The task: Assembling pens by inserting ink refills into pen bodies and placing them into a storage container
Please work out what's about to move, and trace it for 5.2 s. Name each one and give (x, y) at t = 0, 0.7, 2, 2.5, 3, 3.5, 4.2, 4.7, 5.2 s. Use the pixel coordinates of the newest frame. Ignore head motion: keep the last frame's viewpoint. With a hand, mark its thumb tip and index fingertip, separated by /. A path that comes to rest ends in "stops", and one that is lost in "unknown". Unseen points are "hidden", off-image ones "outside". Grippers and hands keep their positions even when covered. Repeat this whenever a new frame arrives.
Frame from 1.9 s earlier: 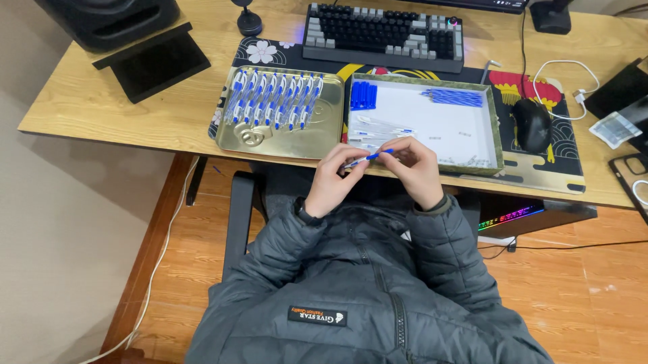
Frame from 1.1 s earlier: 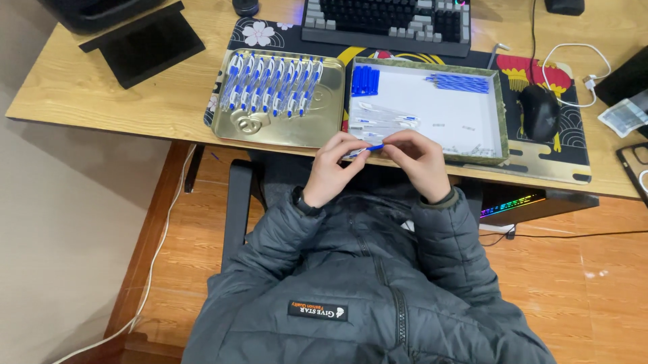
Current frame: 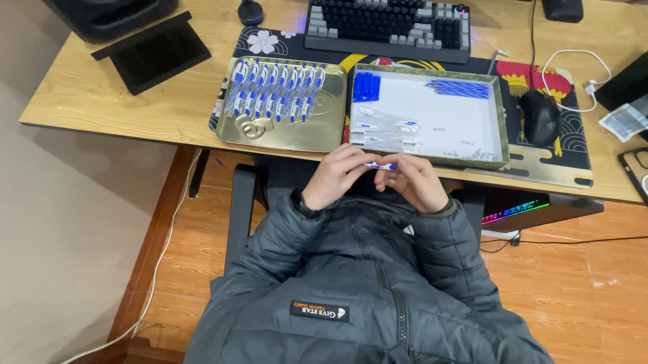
clear pen with white clip: (367, 166) (363, 153) (319, 125) (330, 117) (325, 93) (323, 89) (322, 98) stops
blue pen plunger: (390, 167) (382, 148) hidden hidden hidden hidden hidden hidden hidden
clear pen with white clip: hidden hidden hidden hidden hidden (384, 110) (386, 114) (351, 141) (345, 140)
left hand: (370, 165)/(378, 157) (367, 157)/(375, 143) (320, 126)/(319, 121) (321, 127)/(323, 123) (322, 112)/(323, 110) (326, 106)/(327, 102) (346, 136)/(352, 130) (357, 143)/(358, 129) (355, 145)/(358, 142)
right hand: (400, 161)/(378, 160) (417, 150)/(391, 145) (410, 155)/(393, 157) (406, 155)/(389, 160) (409, 154)/(392, 157) (431, 102)/(421, 105) (399, 109)/(396, 117) (359, 143)/(356, 139) (432, 128)/(432, 122)

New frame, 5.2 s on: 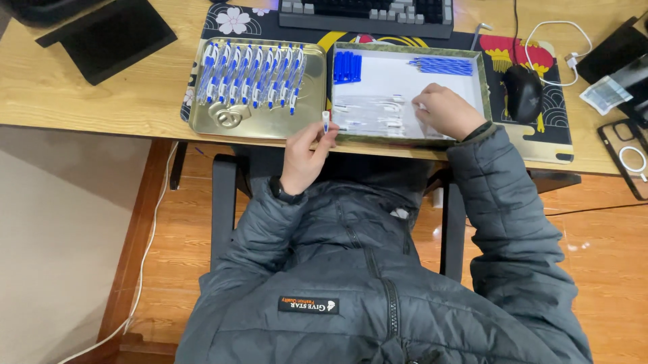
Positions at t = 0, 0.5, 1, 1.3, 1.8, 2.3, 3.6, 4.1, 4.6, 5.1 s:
clear pen with white clip: (325, 128) (331, 128) (339, 134) (339, 133) (345, 140) (347, 142) (297, 113) (296, 118) (319, 131) (326, 142)
small metal spring: (420, 106) (420, 111) (420, 94) (383, 121) (367, 136) hidden hidden hidden hidden hidden
blue ink refill: hidden hidden hidden hidden hidden hidden (438, 69) (432, 76) (397, 103) (375, 126)
left hand: (335, 133)/(338, 130) (336, 131)/(344, 118) (347, 139)/(351, 127) (347, 139)/(351, 128) (351, 144)/(357, 133) (353, 143)/(360, 135) (283, 115)/(285, 110) (288, 115)/(287, 106) (331, 129)/(336, 118) (346, 141)/(349, 133)
right hand: (414, 111)/(414, 104) (425, 113)/(421, 110) (429, 99)/(423, 93) (392, 122)/(385, 117) (375, 137)/(367, 131) (375, 139)/(369, 129) (446, 76)/(458, 80) (447, 82)/(453, 82) (404, 106)/(401, 104) (386, 124)/(377, 120)

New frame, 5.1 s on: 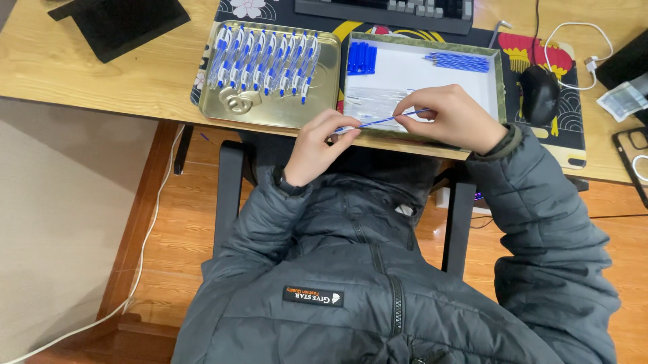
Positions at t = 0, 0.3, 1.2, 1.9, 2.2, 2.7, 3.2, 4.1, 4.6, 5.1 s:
clear pen with white clip: (338, 131) (340, 132) (314, 112) (337, 124) (341, 123) (338, 129) (357, 147) (357, 148) (347, 148) (349, 150)
blue pen plunger: hidden hidden (373, 60) (372, 77) (373, 80) (381, 111) (388, 145) (386, 146) (383, 145) (378, 150)
left hand: (358, 132)/(362, 124) (358, 131)/(363, 123) (326, 109)/(319, 86) (348, 123)/(354, 112) (352, 125)/(359, 114) (355, 129)/(358, 121) (375, 149)/(378, 140) (377, 149)/(380, 141) (374, 147)/(376, 144) (378, 153)/(381, 147)
right hand: (401, 116)/(392, 112) (397, 120)/(388, 115) (376, 72)/(372, 65) (383, 82)/(385, 77) (386, 77)/(385, 82) (385, 114)/(383, 103) (394, 148)/(396, 142) (392, 148)/(390, 144) (396, 143)/(396, 140) (387, 150)/(387, 146)

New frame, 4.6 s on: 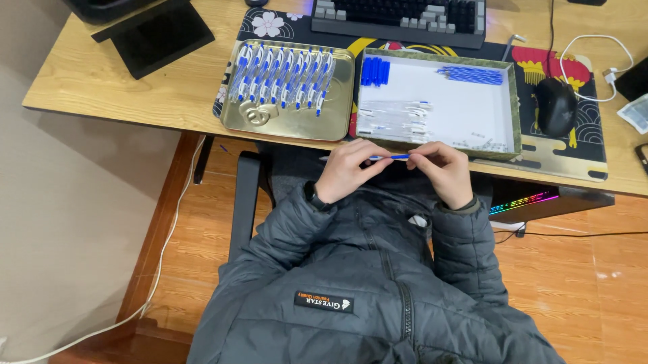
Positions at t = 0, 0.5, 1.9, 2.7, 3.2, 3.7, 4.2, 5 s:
clear pen with white clip: (362, 159) (365, 161) (372, 168) (381, 160) (383, 153) (385, 158) (332, 102) (331, 85)
left hand: (390, 158)/(391, 155) (394, 163)/(396, 159) (394, 174)/(411, 159) (386, 160)/(392, 154) (382, 155)/(390, 147) (388, 160)/(394, 151) (323, 114)/(335, 98) (331, 91)/(330, 94)
right hand: (411, 155)/(411, 152) (402, 161)/(402, 157) (395, 181)/(400, 168) (411, 159)/(399, 154) (430, 148)/(401, 143) (418, 155)/(401, 149) (425, 148)/(409, 141) (419, 149)/(404, 150)

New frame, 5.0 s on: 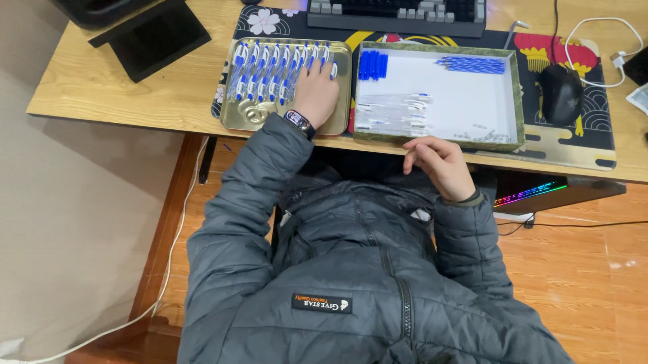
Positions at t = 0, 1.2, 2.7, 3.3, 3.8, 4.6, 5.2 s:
left hand: (330, 89)/(329, 92) (362, 131)/(362, 110) (369, 133)/(362, 116) stops

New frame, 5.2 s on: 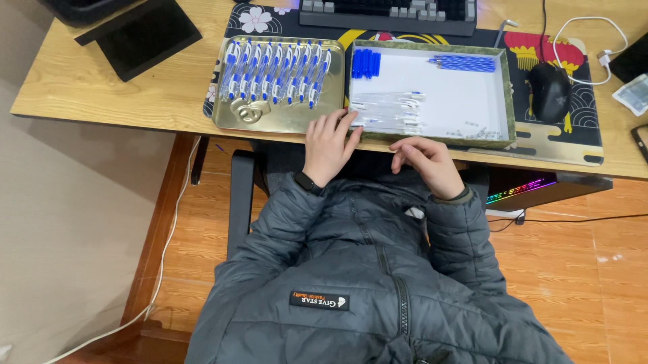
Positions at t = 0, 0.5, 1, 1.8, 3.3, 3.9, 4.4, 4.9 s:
left hand: (362, 130)/(356, 114) (362, 130)/(356, 114) (362, 129)/(355, 114) (361, 130)/(355, 114) (361, 130)/(355, 114) (361, 130)/(356, 112) (321, 104)/(320, 101) (326, 97)/(319, 96)
right hand: (405, 146)/(392, 146) (405, 145)/(392, 146) (404, 145)/(392, 146) (404, 146)/(391, 146) (403, 146)/(391, 146) (404, 145)/(392, 144) (411, 141)/(398, 141) (447, 130)/(433, 127)

